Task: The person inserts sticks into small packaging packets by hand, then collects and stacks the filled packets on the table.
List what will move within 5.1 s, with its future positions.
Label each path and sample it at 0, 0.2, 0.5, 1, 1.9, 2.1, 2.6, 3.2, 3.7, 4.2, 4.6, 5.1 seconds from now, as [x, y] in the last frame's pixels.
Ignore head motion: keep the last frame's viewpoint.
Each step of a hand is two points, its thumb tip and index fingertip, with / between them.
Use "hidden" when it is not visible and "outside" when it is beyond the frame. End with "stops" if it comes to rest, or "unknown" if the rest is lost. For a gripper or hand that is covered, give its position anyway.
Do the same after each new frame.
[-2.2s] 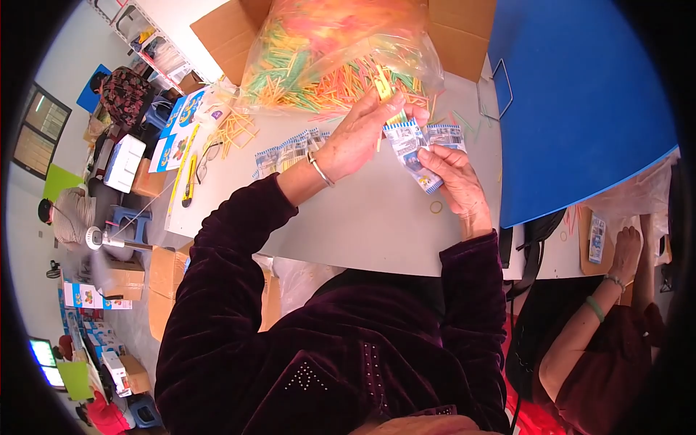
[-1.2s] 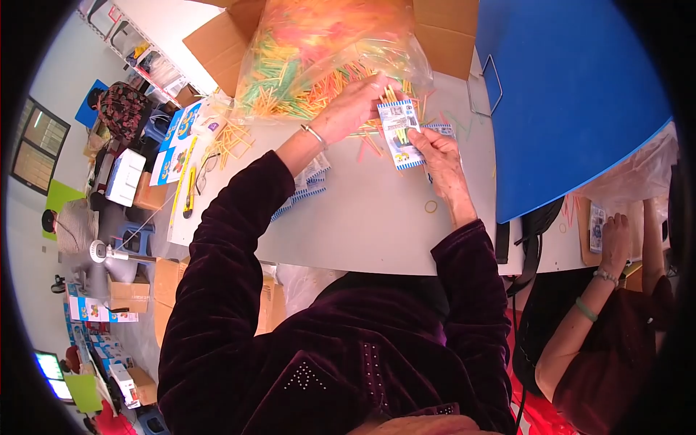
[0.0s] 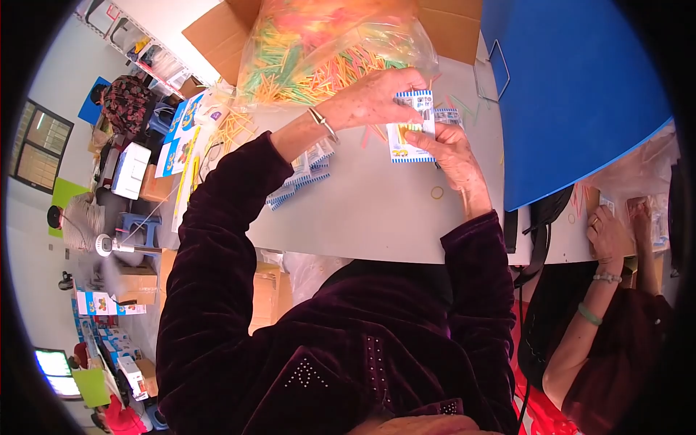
blue-and-white striped packet: [412, 127] [417, 123] [416, 133] [433, 122] [421, 132] [421, 132] [416, 127] [418, 127] [416, 130] [367, 121] [291, 155] hidden
blue-and-white striped packet: hidden hidden hidden hidden hidden hidden hidden hidden hidden [440, 135] [440, 135] [455, 119]
bunch of colored sticks: [410, 133] [415, 127] [415, 134] [432, 127] [420, 136] [421, 136] [420, 131] [421, 130] [419, 134] [368, 126] [291, 155] hidden
single thin stick: hidden hidden hidden [384, 136] [379, 62] [406, 92] hidden hidden hidden hidden hidden hidden
left hand: [417, 118]/[423, 93] [423, 116]/[426, 93] [423, 121]/[429, 99] [373, 130]/[382, 122] [379, 71]/[384, 49] [406, 108]/[413, 94] [417, 116]/[425, 95] [417, 119]/[420, 94] [414, 120]/[416, 90] [367, 109]/[372, 103] [290, 139]/[286, 118] [426, 106]/[422, 95]
right hand: [408, 135]/[403, 132] [410, 135]/[406, 131] [409, 140]/[407, 138] [425, 130]/[421, 125] [414, 140]/[410, 135] [415, 141]/[411, 135] [412, 143]/[408, 140] [415, 141]/[410, 141] [416, 141]/[411, 141] [424, 131]/[418, 129] [444, 138]/[464, 129] [465, 124]/[472, 119]

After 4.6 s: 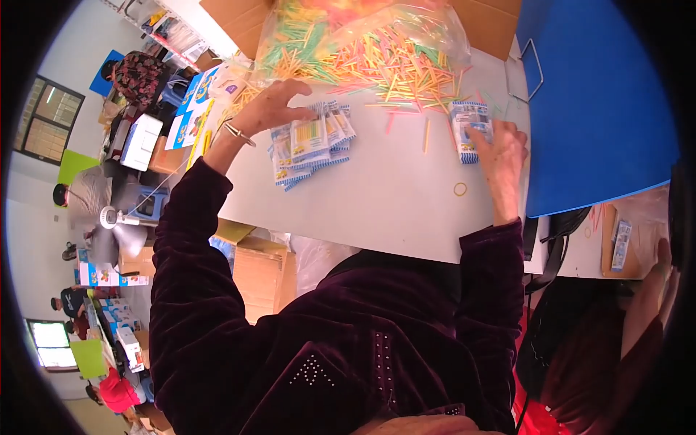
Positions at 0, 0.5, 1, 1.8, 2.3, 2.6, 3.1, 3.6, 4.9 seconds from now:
blue-and-white striped packet: [471, 130] [488, 116] [459, 117] [490, 104] [487, 106] [490, 107] [496, 108] [495, 107] [476, 84]
left hand: [309, 118]/[307, 95] [460, 98]/[454, 85] [456, 94]/[457, 94] [390, 115]/[403, 93] [412, 96]/[415, 87] [414, 92]/[417, 82] [411, 91]/[416, 80] [424, 103]/[432, 90] [397, 50]/[403, 54]
right hand: [472, 133]/[493, 126] [496, 121]/[503, 117] [467, 117]/[465, 115] [496, 111]/[488, 116] [494, 111]/[486, 115] [495, 113]/[489, 118] [501, 111]/[495, 116] [500, 110]/[493, 120] [480, 91]/[470, 90]

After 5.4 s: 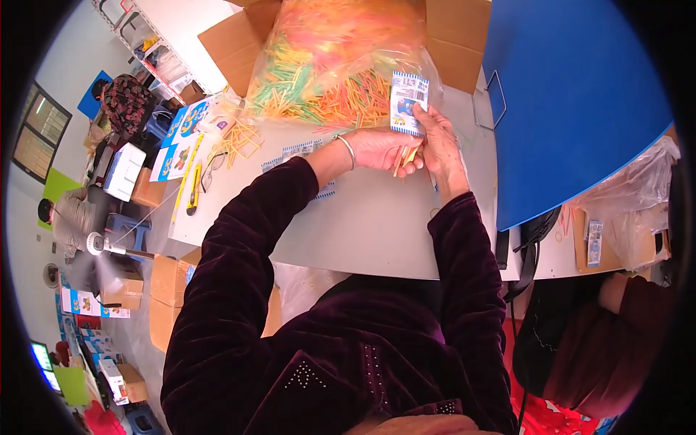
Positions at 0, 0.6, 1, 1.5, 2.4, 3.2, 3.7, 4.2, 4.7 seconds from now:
blue-and-white striped packet: [409, 104] [439, 114] [423, 122] [411, 148] [412, 153] [414, 158] [413, 144] [428, 137] [419, 144]
bunch of colored sticks: [406, 158] [389, 128] [389, 129] [377, 82] [389, 101] [395, 113] [412, 150] [426, 141] [418, 148]
single thin stick: hidden hidden hidden hidden hidden hidden hidden [385, 137] [379, 93]
left hand: [418, 141]/[424, 152] [398, 115]/[402, 121] [395, 108]/[402, 110] [384, 63]/[393, 70] [397, 85]/[416, 101] [409, 116]/[422, 117] [409, 127]/[414, 114] [371, 151]/[376, 143] [377, 102]/[379, 92]
right hand: [416, 105]/[408, 103] [444, 118]/[439, 112] [427, 125]/[422, 119] [416, 150]/[410, 149] [420, 153]/[410, 154] [417, 157]/[409, 156] [422, 147]/[412, 145] [430, 143]/[420, 141] [424, 143]/[414, 153]

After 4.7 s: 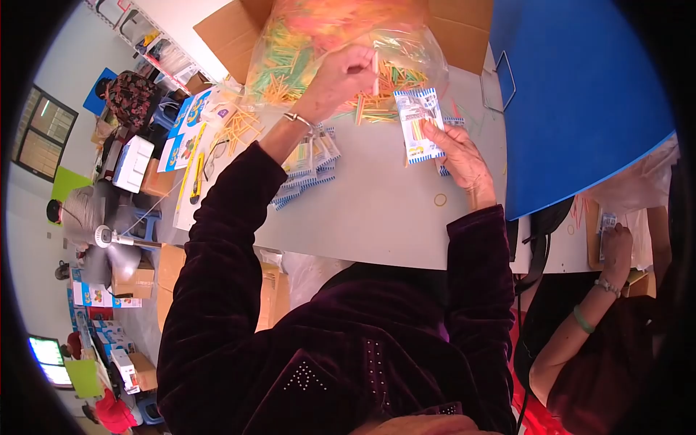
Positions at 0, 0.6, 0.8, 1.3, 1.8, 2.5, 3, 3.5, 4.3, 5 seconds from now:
blue-and-white striped packet: [421, 126] [415, 130] [414, 130] [352, 130] [303, 153] [299, 152] [300, 160] [304, 169] [319, 173] [325, 174]
bunch of colored sticks: [420, 130] [413, 136] [413, 136] [350, 135] [303, 153] hidden hidden hidden hidden hidden
single thin stick: [376, 73] [408, 90] hidden hidden hidden hidden hidden hidden hidden hidden
stack of filled packets: [309, 163] [309, 163] [309, 163] [309, 163] [309, 163] [235, 181] [236, 182] [240, 188] [237, 194] [235, 194]
left hand: [373, 82]/[375, 72] [406, 90]/[410, 85] [407, 93]/[413, 92] [342, 112]/[343, 93] [280, 141]/[271, 120] [280, 169]/[266, 153] [283, 177]/[263, 154] [284, 176]/[272, 158] [281, 177]/[280, 158] [272, 176]/[270, 154]
right hand: [426, 125]/[416, 136] [425, 126]/[409, 134] [422, 128]/[407, 131] [353, 132]/[352, 137] [315, 133]/[340, 143] [295, 143]/[325, 137] [301, 158]/[322, 136] [305, 166]/[328, 141] [315, 169]/[332, 145] [330, 170]/[338, 150]

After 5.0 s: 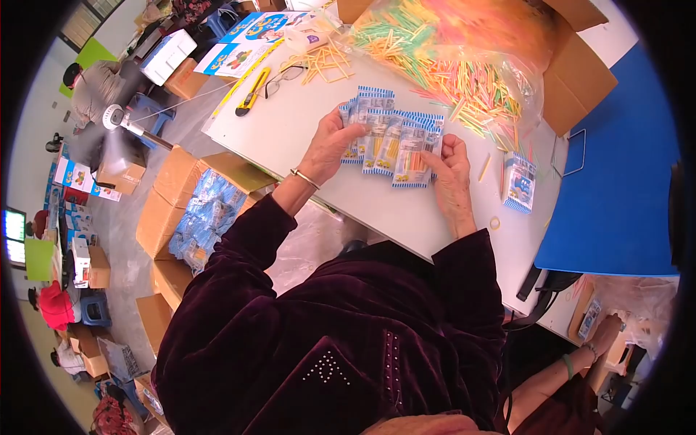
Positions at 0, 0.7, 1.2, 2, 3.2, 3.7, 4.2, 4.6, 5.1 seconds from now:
blue-and-white striped packet: [415, 153] [465, 145] [462, 150] hidden hidden hidden hidden hidden hidden
stack of filled packets: [391, 139] [368, 107] [446, 142] [465, 176] [445, 184] [445, 188] [447, 195] stops
filled striped packet: hidden [416, 142] [416, 142] [416, 142] [416, 142] [415, 155] [449, 175] [447, 180] hidden
filled striped packet: hidden [412, 150] [412, 150] [412, 150] [412, 150] [412, 150] [412, 150] [409, 149] [457, 166]
left hand: [368, 129]/[371, 106] [357, 101]/[356, 81] [442, 144]/[437, 112] [457, 213]/[461, 135] [426, 182]/[436, 130] [418, 139]/[421, 128] [433, 174]/[442, 166] [406, 132]/[405, 121] [448, 170]/[455, 166]
right hand: [424, 152]/[437, 138] [470, 145]/[477, 129] [462, 154]/[474, 143] [473, 187]/[483, 162] [440, 218]/[450, 190] [439, 217]/[447, 192] [440, 220]/[461, 177] [435, 224]/[454, 184] [438, 220]/[467, 172]

